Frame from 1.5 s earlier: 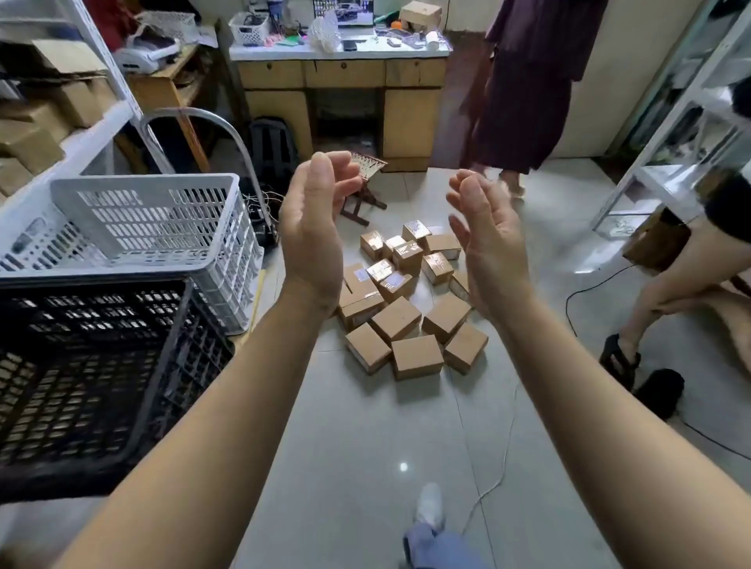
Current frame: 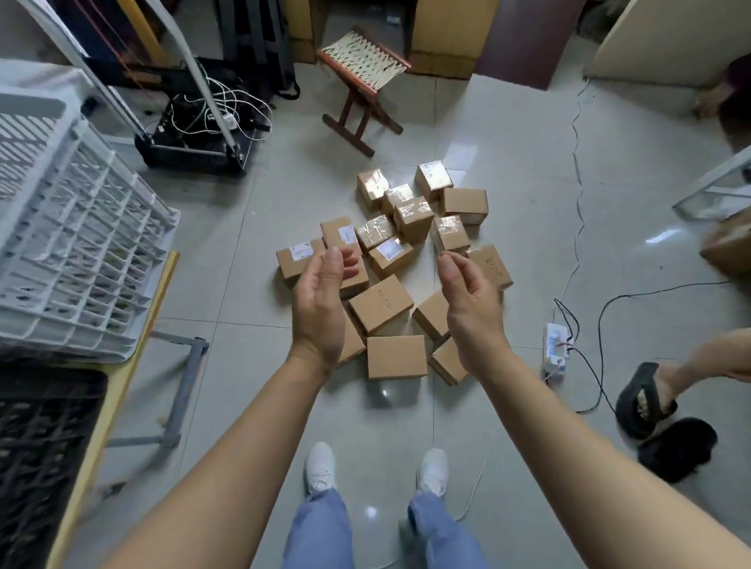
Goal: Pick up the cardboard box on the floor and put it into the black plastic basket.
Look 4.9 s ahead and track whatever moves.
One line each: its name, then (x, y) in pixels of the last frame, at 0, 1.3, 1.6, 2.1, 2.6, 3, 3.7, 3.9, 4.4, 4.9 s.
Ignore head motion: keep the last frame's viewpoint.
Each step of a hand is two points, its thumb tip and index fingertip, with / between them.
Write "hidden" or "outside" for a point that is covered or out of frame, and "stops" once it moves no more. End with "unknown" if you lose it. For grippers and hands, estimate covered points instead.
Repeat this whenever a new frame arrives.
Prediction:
cardboard box with white shipping label: (397, 357) (399, 355) (405, 325) (416, 178) (169, 38) outside outside outside outside outside
left hand: (331, 250)/(357, 251) (374, 343)/(380, 351) (369, 310)/(380, 319) (313, 138)/(354, 166) outside outside outside outside outside outside
right hand: (440, 261)/(432, 257) (419, 340)/(424, 349) (432, 309)/(433, 315) (488, 157)/(481, 171) outside outside outside outside outside outside

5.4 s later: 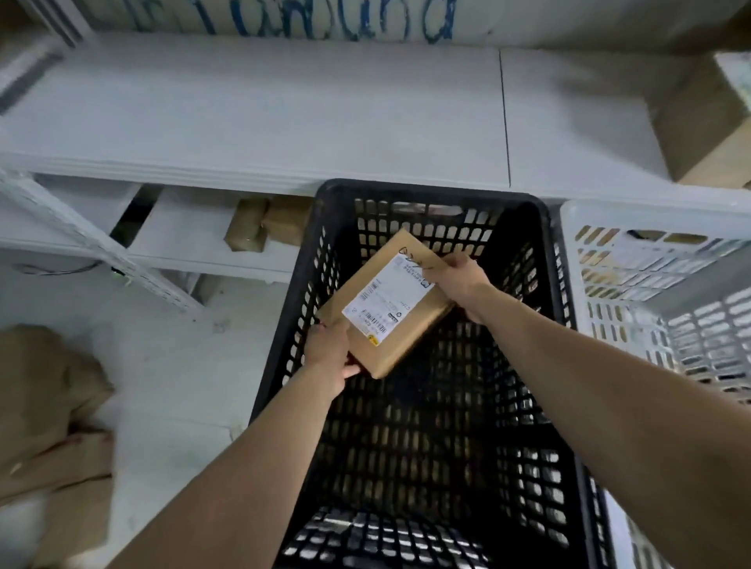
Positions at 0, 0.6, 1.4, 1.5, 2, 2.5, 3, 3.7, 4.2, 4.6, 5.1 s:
cardboard box with white shipping label: (387, 302) (376, 301) (368, 267) stops
left hand: (347, 319)/(347, 323) (350, 326)/(357, 327) (511, 125)/(514, 153) outside unknown
right hand: (424, 268)/(439, 259) (390, 295)/(401, 273) (686, 101)/(591, 125) unknown

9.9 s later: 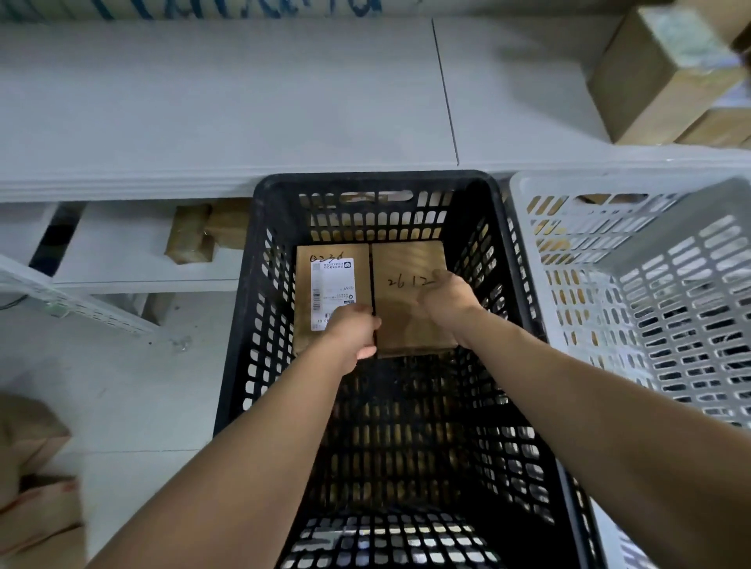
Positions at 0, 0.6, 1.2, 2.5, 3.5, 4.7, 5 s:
cardboard box marked 2612: (411, 296) (423, 321) stops
left hand: (378, 323)/(381, 309) (466, 77)/(460, 116) unknown
right hand: (424, 293)/(431, 274) (557, 81)/(503, 113) unknown

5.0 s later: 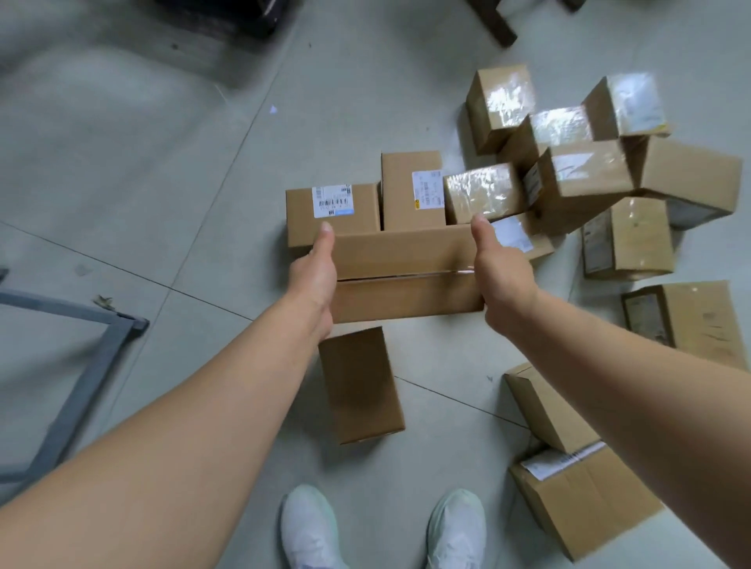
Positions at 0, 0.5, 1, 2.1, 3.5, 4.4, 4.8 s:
cardboard box marked 2615: (405, 273) outside hidden hidden hidden hidden hidden

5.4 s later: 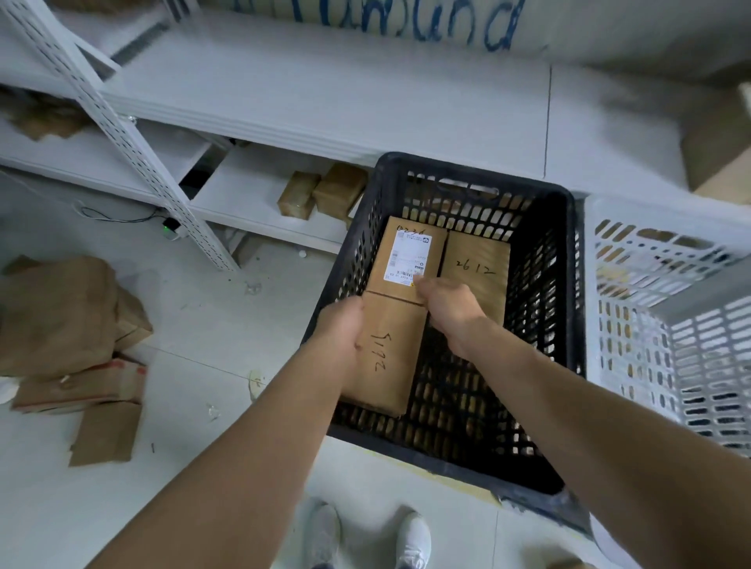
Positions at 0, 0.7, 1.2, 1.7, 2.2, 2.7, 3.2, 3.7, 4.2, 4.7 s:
left hand: (361, 306)/(368, 313) outside unknown
right hand: (412, 276)/(412, 285) outside unknown

